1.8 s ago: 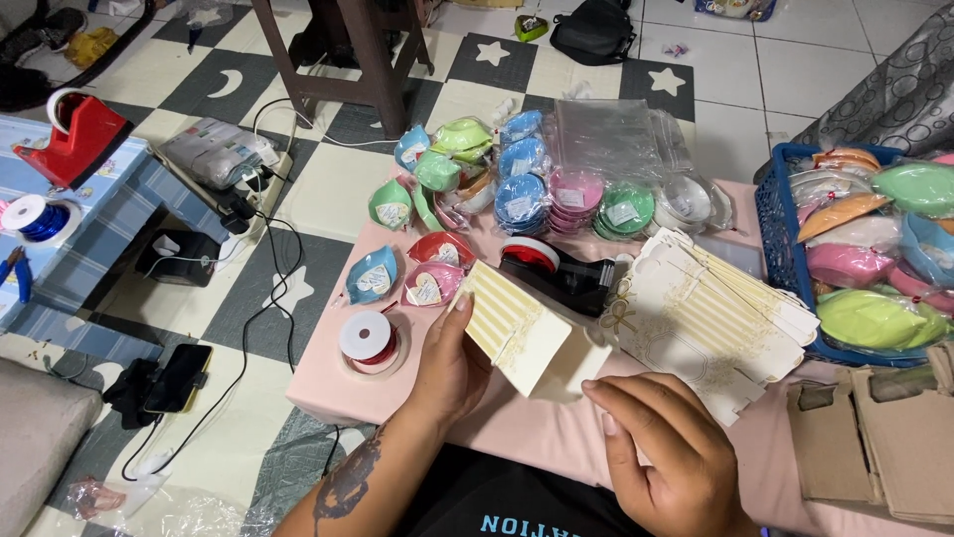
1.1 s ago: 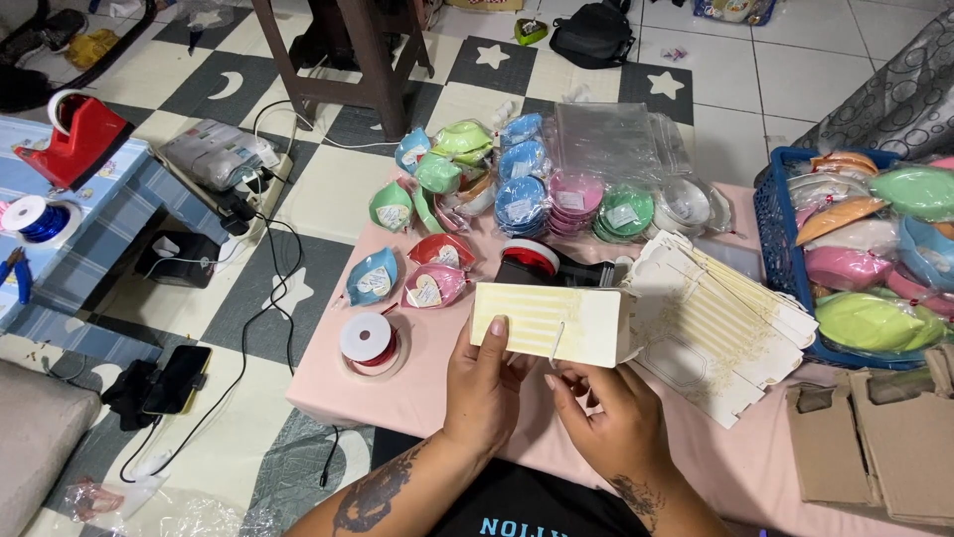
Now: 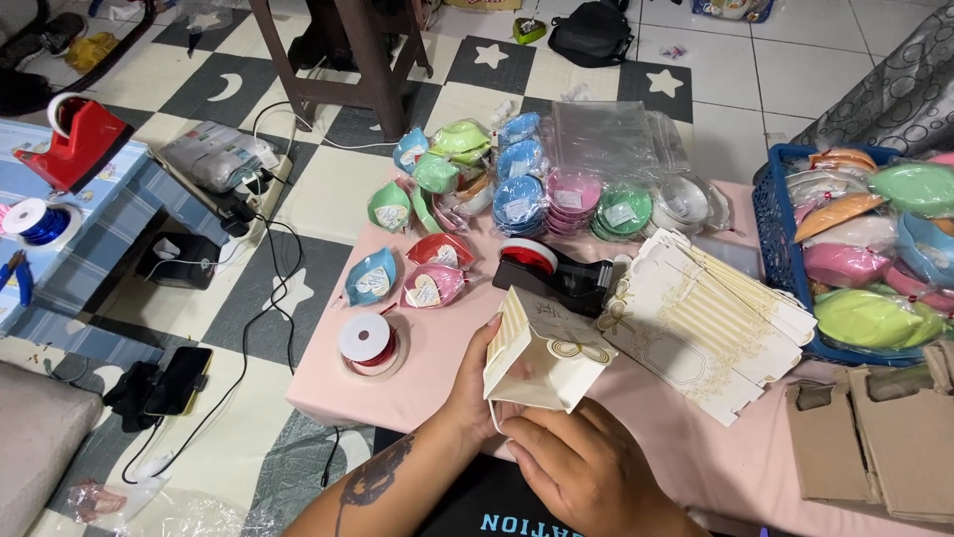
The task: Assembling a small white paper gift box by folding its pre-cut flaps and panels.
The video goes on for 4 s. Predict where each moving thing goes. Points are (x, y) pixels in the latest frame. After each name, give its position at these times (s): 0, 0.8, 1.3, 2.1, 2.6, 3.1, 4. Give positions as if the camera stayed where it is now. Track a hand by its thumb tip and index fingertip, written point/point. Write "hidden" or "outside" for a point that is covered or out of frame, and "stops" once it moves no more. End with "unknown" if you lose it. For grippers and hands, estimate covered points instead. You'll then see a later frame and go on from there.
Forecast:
white and gold paper gift box: (540, 352) (533, 358) (507, 336) (508, 336) (518, 334) (534, 341) (567, 392)
left hand: (500, 316)/(547, 333) (494, 320)/(512, 389) (463, 298)/(491, 328) (468, 297)/(505, 307) (478, 298)/(515, 295) (487, 314)/(485, 281) (552, 424)/(554, 374)
right hand: (515, 437)/(500, 413) (506, 448)/(488, 429) (596, 406)/(590, 373) (603, 403)/(586, 380) (595, 405)/(581, 382) (650, 381)/(637, 365) (601, 438)/(609, 388)

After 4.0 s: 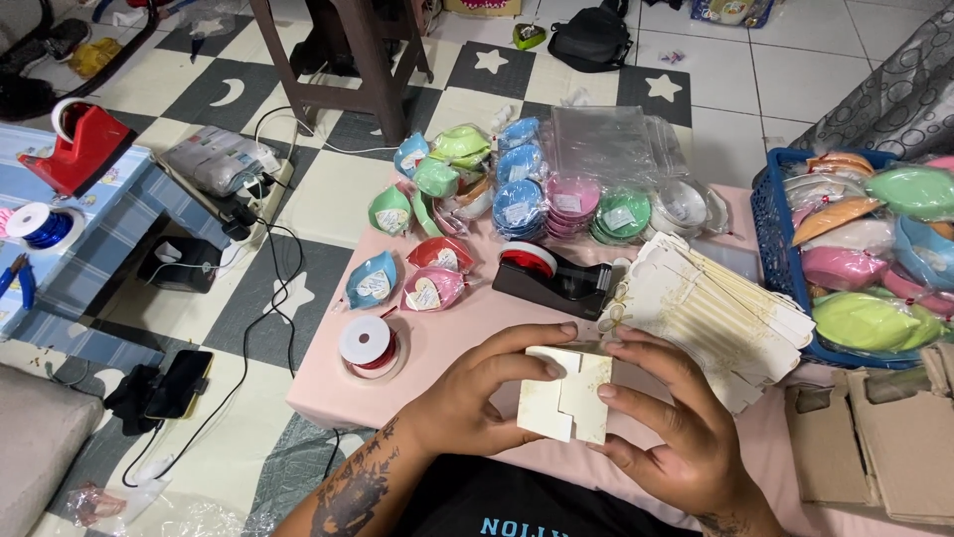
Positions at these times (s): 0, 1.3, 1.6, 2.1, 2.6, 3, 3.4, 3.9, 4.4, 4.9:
white and gold paper gift box: (565, 392) (575, 391) (581, 379) (586, 385) (577, 373) (583, 383) (583, 380) (570, 361) (582, 370) (576, 371)
left hand: (550, 425)/(552, 374) (550, 436)/(567, 348) (555, 427)/(550, 342) (566, 441)/(559, 354) (562, 415)/(545, 341) (575, 440)/(565, 356) (571, 384)/(584, 328) (538, 341)/(538, 308) (546, 372)/(561, 327) (559, 366)/(535, 328)
right hand: (599, 438)/(606, 389) (613, 423)/(612, 379) (628, 398)/(621, 384) (620, 372)/(626, 348) (614, 370)/(589, 361) (635, 385)/(598, 368) (620, 368)/(600, 365) (619, 401)/(617, 337) (605, 385)/(629, 340) (602, 385)/(615, 333)

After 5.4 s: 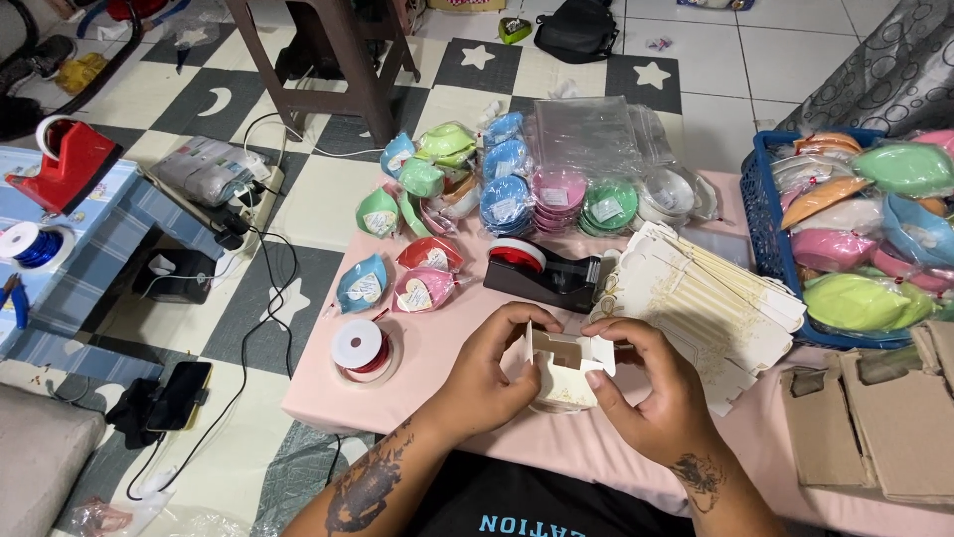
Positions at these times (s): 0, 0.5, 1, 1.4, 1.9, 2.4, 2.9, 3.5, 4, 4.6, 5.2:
left hand: (531, 361)/(552, 325) (545, 368)/(561, 322) (538, 363)/(578, 321) (537, 359)/(558, 331) (561, 357)/(569, 336) (555, 362)/(570, 316) (556, 348)/(570, 314) (572, 373)/(571, 321) (570, 385)/(544, 353) (581, 400)/(571, 356) (571, 400)/(577, 351)
right hand: (594, 375)/(602, 335) (589, 374)/(596, 320) (594, 365)/(605, 314) (602, 360)/(607, 319) (592, 362)/(591, 330) (591, 366)/(591, 336) (595, 367)/(590, 329) (593, 377)/(592, 338) (593, 386)/(612, 368) (618, 364)/(608, 361) (611, 365)/(608, 360)

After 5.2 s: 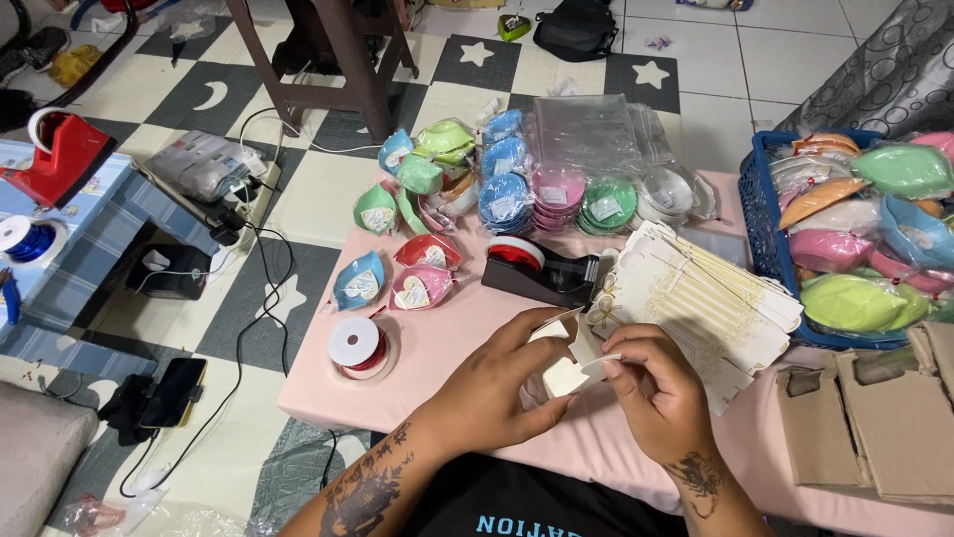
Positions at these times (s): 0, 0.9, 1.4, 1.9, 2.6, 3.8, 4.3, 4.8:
white and gold paper gift box: (568, 359) (576, 362) (574, 359) (570, 362) (571, 376) (572, 384) (573, 374) (576, 375)
left hand: (570, 398)/(576, 349) (560, 362)/(573, 339) (572, 385)/(568, 322) (566, 386)/(563, 323) (563, 390)/(565, 344) (567, 396)/(574, 355) (558, 378)/(569, 336) (557, 366)/(577, 334)
right hand: (610, 363)/(607, 359) (600, 360)/(608, 346) (583, 369)/(582, 333) (578, 374)/(568, 342) (592, 351)/(572, 337) (583, 358)/(592, 358) (599, 346)/(575, 326) (598, 368)/(589, 348)

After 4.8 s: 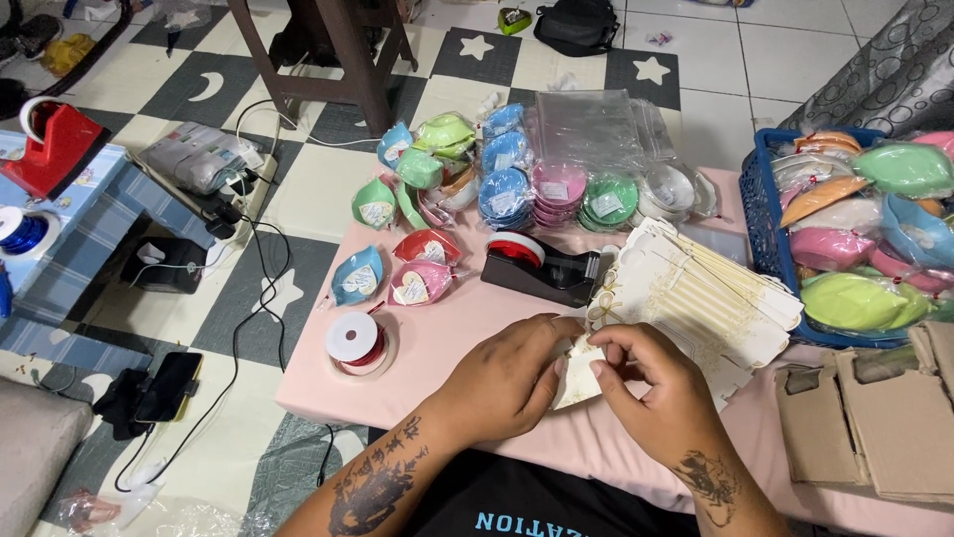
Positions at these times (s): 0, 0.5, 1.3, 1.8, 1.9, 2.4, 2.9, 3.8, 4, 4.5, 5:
left hand: (559, 364)/(579, 332) (554, 345)/(578, 319) (559, 348)/(581, 321) (559, 355)/(585, 326) (560, 353)/(588, 326) (570, 349)/(591, 321) (569, 347)/(587, 327) (571, 351)/(589, 329) (572, 355)/(589, 334) (563, 347)/(583, 324) (563, 354)/(588, 335)
right hand: (600, 366)/(590, 346) (593, 360)/(586, 344) (590, 347)/(589, 345) (595, 355)/(601, 352) (596, 356)/(603, 352) (594, 352)/(587, 341) (598, 351)/(588, 341) (593, 367)/(584, 349) (600, 357)/(593, 344) (587, 394)/(572, 363) (595, 387)/(591, 365)

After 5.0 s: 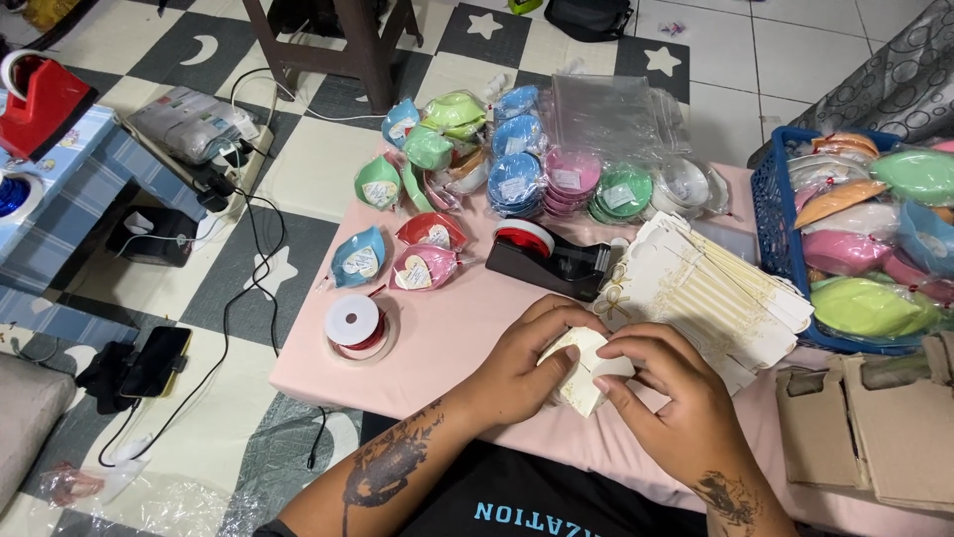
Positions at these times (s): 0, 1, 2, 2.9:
white and gold paper gift box: (584, 368) (575, 369) (569, 367) (596, 311)
left hand: (573, 348)/(600, 330) (561, 344)/(592, 325) (577, 414)/(570, 339) (573, 381)/(570, 373)
right hand: (604, 383)/(600, 360) (596, 363)/(601, 347) (571, 403)/(598, 339) (602, 382)/(610, 388)

